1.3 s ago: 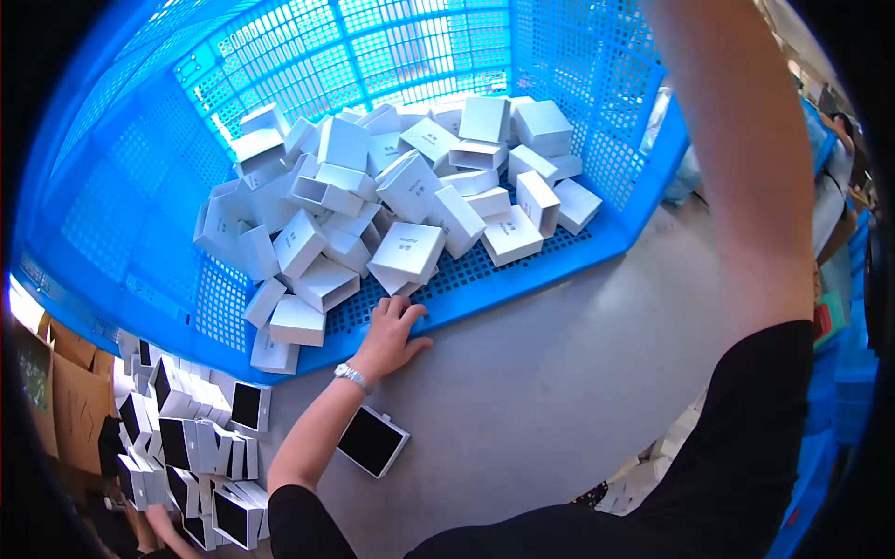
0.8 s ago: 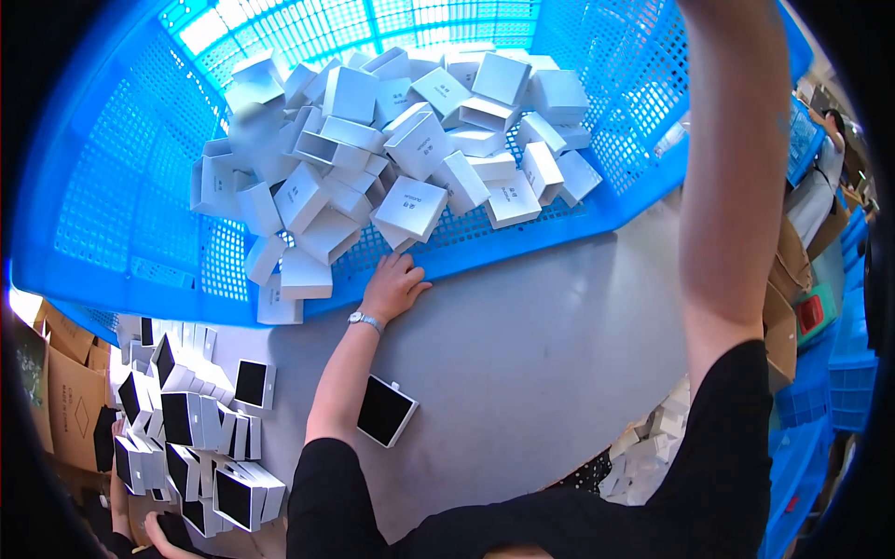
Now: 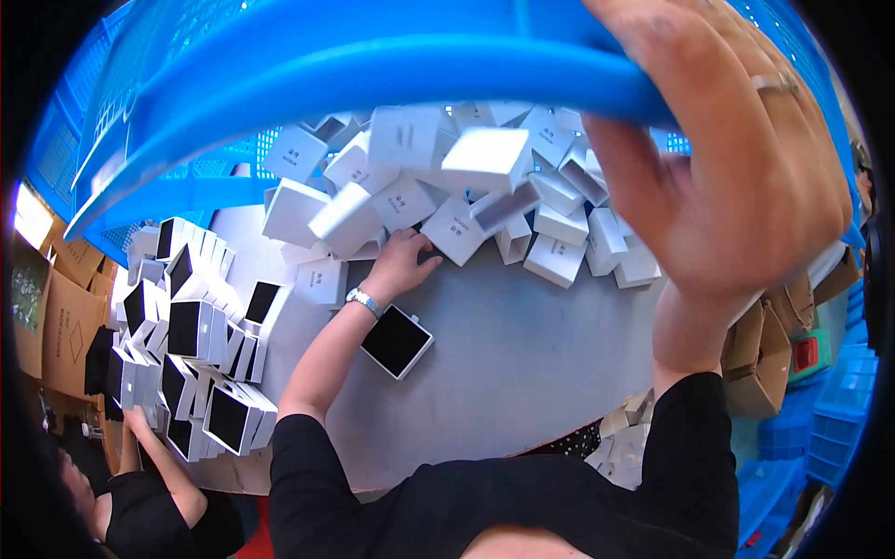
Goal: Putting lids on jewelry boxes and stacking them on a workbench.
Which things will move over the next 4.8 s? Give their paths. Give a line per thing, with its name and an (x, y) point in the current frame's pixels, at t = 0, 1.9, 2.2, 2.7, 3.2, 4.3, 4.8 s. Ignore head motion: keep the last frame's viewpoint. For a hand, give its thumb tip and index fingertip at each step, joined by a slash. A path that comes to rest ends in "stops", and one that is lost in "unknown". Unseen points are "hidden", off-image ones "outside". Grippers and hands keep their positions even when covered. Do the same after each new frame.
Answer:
large blue plastic crate: (406, 63) hidden (589, 101) (589, 101) hidden hidden hidden
black-lined box tray: (397, 342) (397, 342) (397, 342) (392, 366) (430, 391) (439, 413) (459, 424)
white box sleeve with logo: hidden (475, 379) (473, 378) (510, 388) (506, 402) (502, 406) (504, 411)
white box sleeve with logo: hidden (432, 366) (446, 307) stops
left hand: (436, 261)/(426, 254) (437, 393)/(421, 352) (455, 332)/(434, 296) (407, 401)/(392, 378) (439, 426)/(418, 400) (447, 438)/(435, 425) (452, 453)/(449, 438)

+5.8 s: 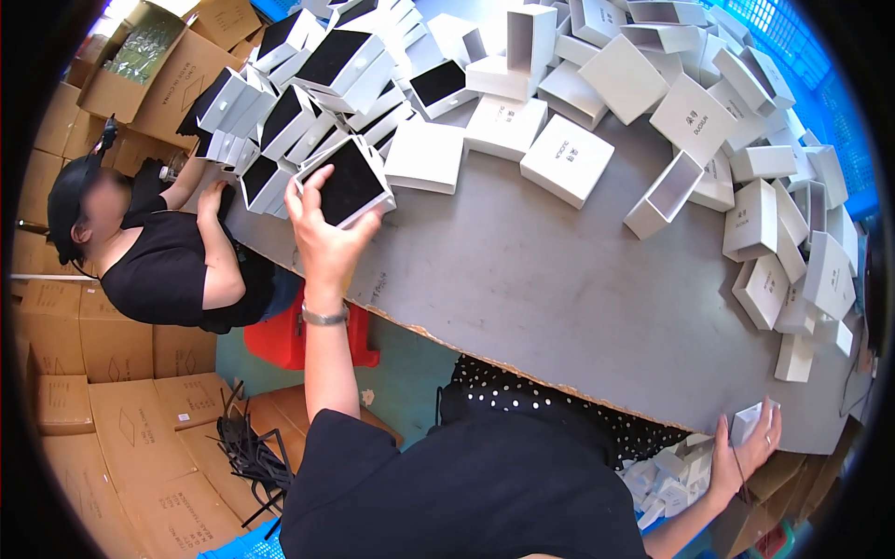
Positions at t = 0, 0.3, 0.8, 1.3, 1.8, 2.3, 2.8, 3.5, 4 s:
white box sleeve with logo: (748, 423) (764, 439) stops
white box sleeve with logo: (664, 193) (664, 193) (664, 193) (681, 281) (707, 357) (651, 345) (636, 362) (621, 360) (731, 437)
black-lined box tray: (344, 182) (518, 263) (565, 294) (575, 303) (607, 346) (578, 296) (578, 329) hidden hidden
black-lined box tray: hidden (445, 212) (475, 241) (475, 241) (475, 241) (475, 241) (475, 241) (475, 241) (515, 255)
black-lined box tray: hidden (411, 213) (391, 222) (392, 231) stops
left hand: (375, 213)/(331, 171) (484, 298)/(474, 249) (418, 269)/(393, 223) (489, 293)/(498, 244) (570, 370)/(581, 347) (558, 325)/(572, 291) (550, 356)/(579, 319) (613, 385)/(622, 261) (515, 291)/(504, 228)
right hand: (728, 424)/(766, 397) (623, 352)/(641, 302) (596, 329)/(559, 303) (698, 333)/(692, 315) (723, 364)/(722, 344) (634, 382)/(635, 327) (622, 393)/(618, 346) (594, 386)/(598, 340) (587, 224)/(615, 157)

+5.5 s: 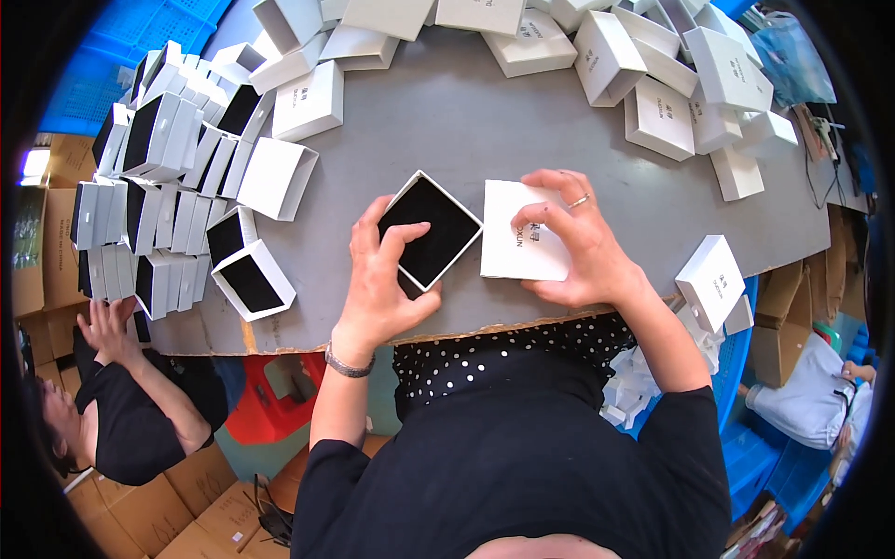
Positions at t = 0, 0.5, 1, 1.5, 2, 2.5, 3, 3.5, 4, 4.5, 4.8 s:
black-lined box tray: (427, 231) (437, 266) hidden hidden hidden hidden hidden hidden hidden hidden hidden
white box sleeve with logo: (526, 231) (504, 252) (605, 256) hidden hidden hidden hidden hidden hidden hidden hidden
black-lined box tray: (253, 281) (253, 281) (259, 257) (393, 270) (448, 261) (451, 251) (473, 262) hidden hidden hidden hidden
black-lined box tray: (231, 233) (231, 233) (231, 233) (231, 233) (231, 233) (231, 233) (231, 233) (231, 233) (269, 259) (435, 237) (480, 265)
white box sleeve with logo: (659, 119) (659, 119) (659, 119) (647, 124) (532, 262) (530, 269) (546, 257) (497, 265) (689, 269) stops
white box sleeve with logo: (608, 59) (608, 59) (608, 59) (608, 59) (608, 59) (608, 59) (608, 59) (608, 59) (599, 70) (542, 235) (553, 257)
left hand: (432, 287)/(428, 231) (436, 309)/(439, 225) (299, 264)/(276, 223) (394, 252)/(374, 212) (456, 304)/(429, 210) (460, 296)/(438, 208) (474, 308)/(465, 219) (488, 280)/(443, 184) (288, 287)/(259, 255) (444, 286)/(419, 206) (466, 306)/(479, 227)
right hand: (538, 270)/(523, 221) (528, 293)/(499, 246) (618, 301)/(606, 234) (624, 151)/(644, 104) (544, 302)/(520, 253) (538, 309)/(517, 260) (557, 293)/(531, 247) (524, 304)/(498, 258) (622, 91)/(593, 60) (562, 266)/(543, 218) (568, 289)/(552, 248)

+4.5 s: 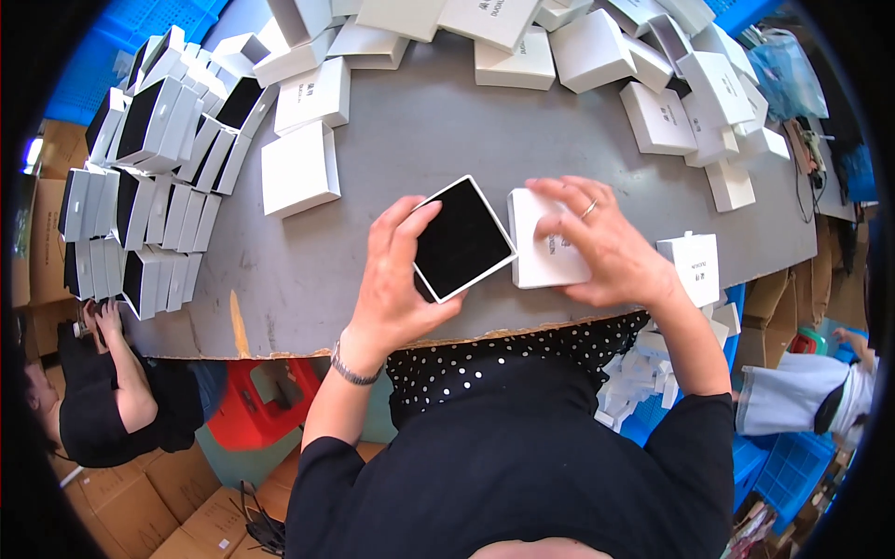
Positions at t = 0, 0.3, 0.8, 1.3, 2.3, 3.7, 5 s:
black-lined box tray: (461, 238) (500, 267) (484, 262) (487, 268) hidden hidden hidden
white box sleeve with logo: (548, 238) (564, 260) (548, 260) (551, 257) hidden hidden hidden
white box sleeve with logo: (301, 169) (301, 169) (301, 169) (301, 169) (505, 214) (524, 260) (558, 250)
left hand: (451, 287)/(433, 206) (473, 308)/(492, 229) (485, 309)/(463, 191) (497, 259)/(450, 165) (486, 263)/(455, 191) (445, 309)/(441, 247) (442, 310)/(429, 235)
right hand: (567, 268)/(553, 222) (573, 291)/(561, 251) (556, 298)/(538, 262) (557, 305)/(538, 276) (516, 273)/(520, 187) (538, 292)/(497, 215) (562, 334)/(567, 215)

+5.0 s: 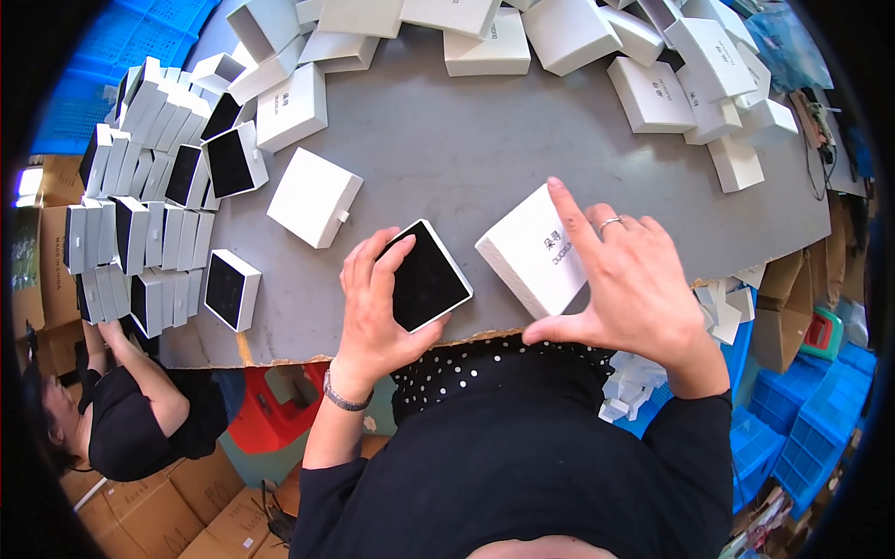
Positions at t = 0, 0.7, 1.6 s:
white box sleeve with logo: (536, 252) (507, 275) (501, 266)
black-lined box tray: (424, 277) (413, 278) (442, 282)
left hand: (436, 310)/(413, 236) (425, 315)/(400, 241) (451, 317)/(433, 230)
right hand: (558, 333)/(560, 206) (540, 306)/(477, 232) (520, 297)/(474, 215)

